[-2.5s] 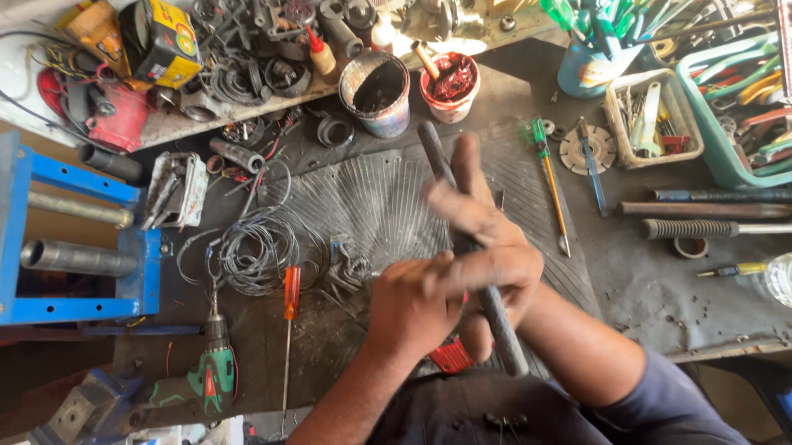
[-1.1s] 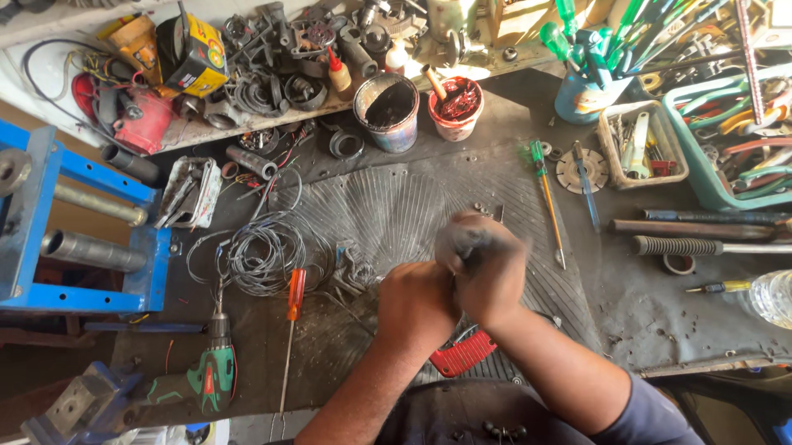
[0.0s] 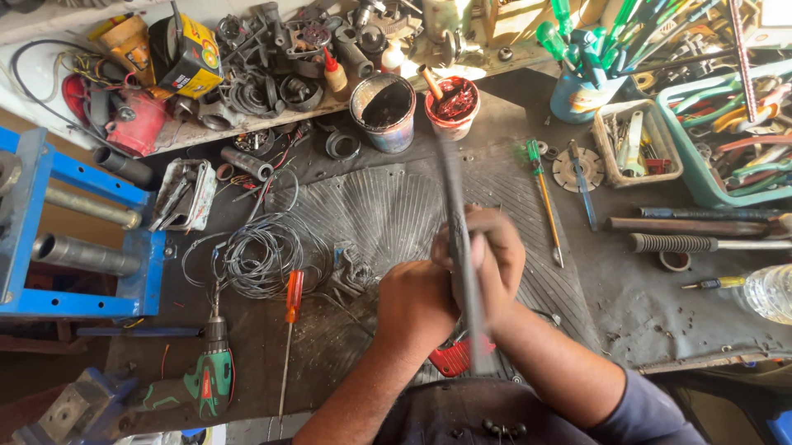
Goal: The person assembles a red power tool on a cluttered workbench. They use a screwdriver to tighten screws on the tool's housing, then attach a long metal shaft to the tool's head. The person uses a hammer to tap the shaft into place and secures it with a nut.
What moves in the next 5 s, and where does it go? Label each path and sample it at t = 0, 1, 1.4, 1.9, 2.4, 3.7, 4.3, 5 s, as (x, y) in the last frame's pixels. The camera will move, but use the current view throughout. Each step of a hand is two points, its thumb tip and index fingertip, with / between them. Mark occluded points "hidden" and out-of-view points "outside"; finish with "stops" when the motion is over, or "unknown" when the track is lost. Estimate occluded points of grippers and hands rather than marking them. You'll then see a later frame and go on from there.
metal T-handle screwdriver: (460, 247) (447, 231) (448, 236) (432, 238) (438, 231) (403, 246) (441, 216) (431, 235)
left hand: (458, 280)/(447, 290) (455, 268)/(444, 269) (453, 267)/(445, 274) (441, 272)/(434, 277) (446, 267)/(446, 254) (444, 276)/(446, 257) (446, 262)/(440, 251) (453, 278)/(446, 260)
right hand: (466, 242)/(464, 235) (469, 231)/(437, 233) (451, 252)/(451, 232) (423, 262)/(457, 247) (447, 238)/(434, 226) (430, 277)/(445, 239) (441, 245)/(439, 208) (452, 244)/(427, 226)

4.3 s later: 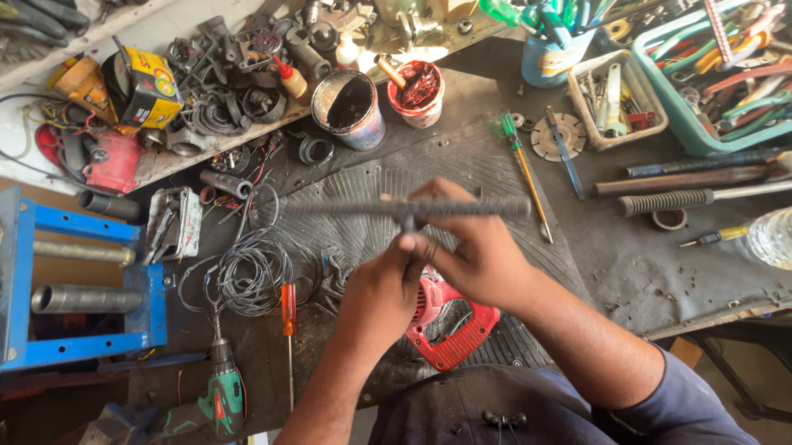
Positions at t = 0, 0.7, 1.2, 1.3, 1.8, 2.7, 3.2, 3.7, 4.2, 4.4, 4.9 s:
metal T-handle screwdriver: (406, 215) (395, 237) (394, 213) (389, 216) (394, 230) (413, 276) (395, 229) (362, 212) (414, 233) (412, 235) (394, 246)
left hand: (422, 258)/(416, 248) (432, 273)/(423, 256) (420, 249)/(413, 242) (419, 247)/(410, 241) (428, 256)/(414, 252) (442, 285)/(429, 263) (428, 265)/(417, 255) (418, 258)/(405, 245) (439, 270)/(425, 252) (435, 268)/(426, 257) (421, 266)/(422, 250)
right hand: (401, 249)/(396, 210) (403, 251)/(379, 234) (400, 244)/(395, 209) (397, 242)/(389, 204) (402, 254)/(394, 228) (412, 308)/(411, 276) (401, 257)/(416, 227) (375, 247)/(389, 218) (425, 257)/(416, 239) (426, 247)/(421, 242) (399, 280)/(401, 240)

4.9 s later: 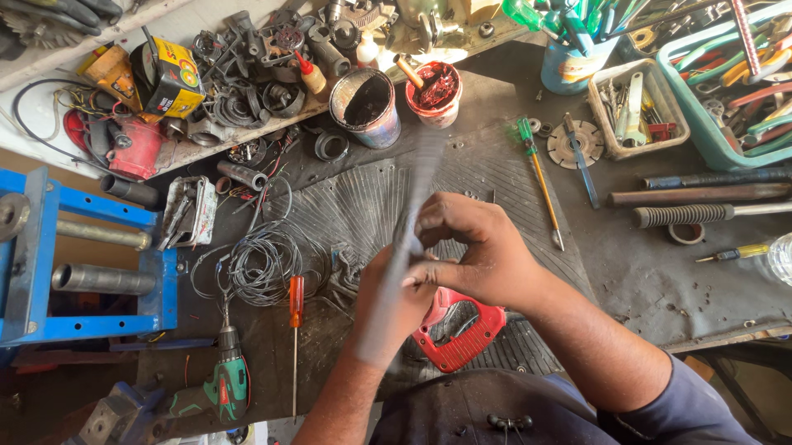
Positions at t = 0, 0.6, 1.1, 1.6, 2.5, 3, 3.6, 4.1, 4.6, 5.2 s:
metal T-handle screwdriver: (406, 245) (402, 233) (392, 249) (350, 257) (329, 254) (357, 242) (365, 239) (369, 228) (411, 263) (418, 235)
red power tool: (453, 320) (453, 320) (453, 320) (449, 318) (447, 316) (451, 317) (450, 318) (452, 317) (454, 317) (440, 329)
left hand: (431, 266)/(432, 250) (429, 265)/(430, 252) (430, 268)/(425, 257) (411, 257)/(407, 251) (399, 255)/(394, 246) (419, 256)/(413, 245) (425, 256)/(417, 251) (431, 255)/(424, 250) (431, 267)/(441, 260) (434, 256)/(436, 251)
right hand: (409, 278)/(414, 238) (410, 275)/(398, 239) (419, 253)/(422, 235) (453, 293)/(446, 279) (452, 291)/(444, 279) (472, 280)/(465, 251) (465, 313)/(455, 255) (470, 313)/(455, 259) (470, 312)/(455, 258) (460, 327)/(470, 280)

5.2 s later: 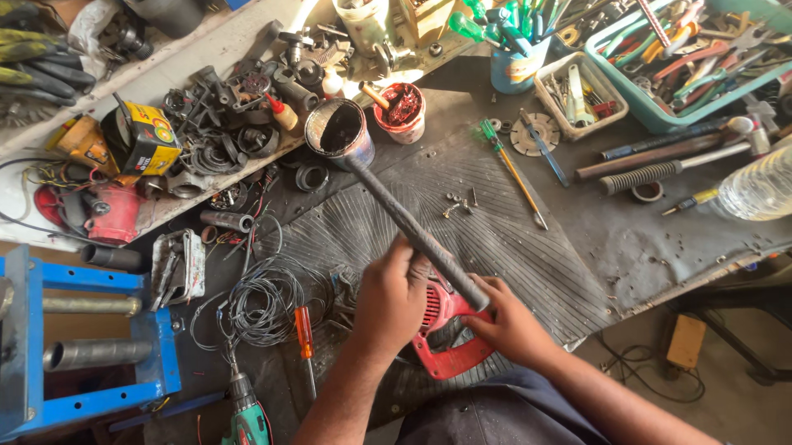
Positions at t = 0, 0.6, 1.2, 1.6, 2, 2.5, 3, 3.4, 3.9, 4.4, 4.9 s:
metal T-handle screwdriver: (413, 235) (436, 244) (427, 215) (435, 209) (459, 235) (460, 238) (450, 239) (439, 240) (450, 227) (470, 239) (451, 224)
red power tool: (450, 323) (433, 348) stops
left hand: (433, 251)/(433, 247) (448, 279)/(449, 266) (446, 273)/(438, 259) (453, 267)/(440, 261) (467, 290)/(448, 275) (466, 290)/(447, 274) (466, 291)/(447, 264) (455, 288)/(448, 260) (458, 282)/(446, 265) (458, 288)/(446, 270) (457, 280)/(446, 264)
right hand: (467, 322)/(467, 276) (481, 295)/(471, 265) (418, 239)/(413, 213) (421, 239)/(418, 218) (445, 264)/(439, 245) (445, 265)/(439, 248) (439, 272)/(442, 246) (445, 253)/(437, 241) (444, 257)/(445, 233) (456, 266)/(449, 246) (453, 250)/(440, 230)

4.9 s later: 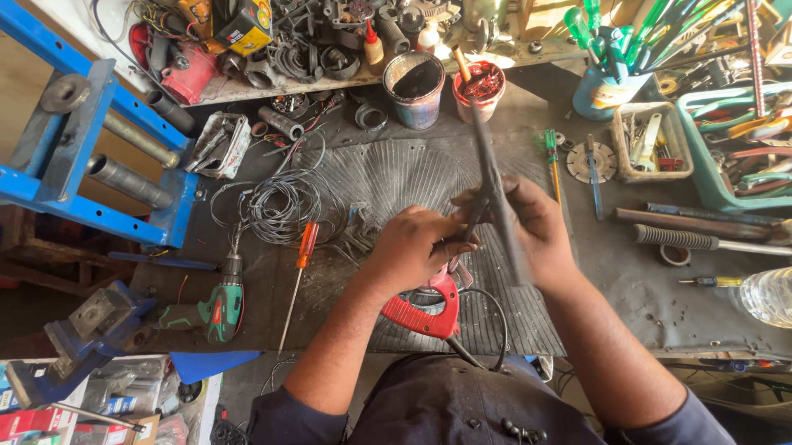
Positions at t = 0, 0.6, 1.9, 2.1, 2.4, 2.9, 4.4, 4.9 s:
metal T-handle screwdriver: (493, 195) (474, 213) (498, 210) (502, 208) (498, 205) (464, 195) (479, 201) (478, 206)
right hand: (487, 215)/(481, 195) (474, 218)/(462, 212) (476, 241)/(480, 213) (479, 237)/(482, 213) (475, 236)/(481, 209) (453, 213)/(464, 196) (474, 223)/(472, 186) (470, 218)/(468, 190)

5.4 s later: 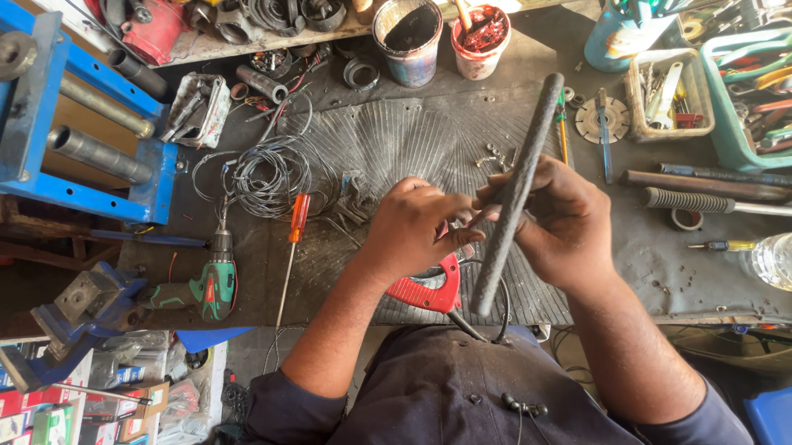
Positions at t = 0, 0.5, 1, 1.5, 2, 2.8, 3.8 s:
metal T-handle screwdriver: (514, 200) (484, 202) (484, 177) (493, 189) (457, 181) (313, 248) (248, 289)
left hand: (485, 239)/(470, 210) (462, 215)/(461, 198) (469, 229)/(470, 199) (475, 231)/(468, 216) (470, 226)/(462, 212) (316, 245)/(325, 231) (366, 283)/(363, 271)
right hand: (493, 209)/(502, 188) (469, 218)/(475, 200) (467, 197)/(459, 176) (467, 223)/(474, 187) (479, 211)/(481, 195) (464, 249)/(462, 239) (498, 252)/(506, 245)

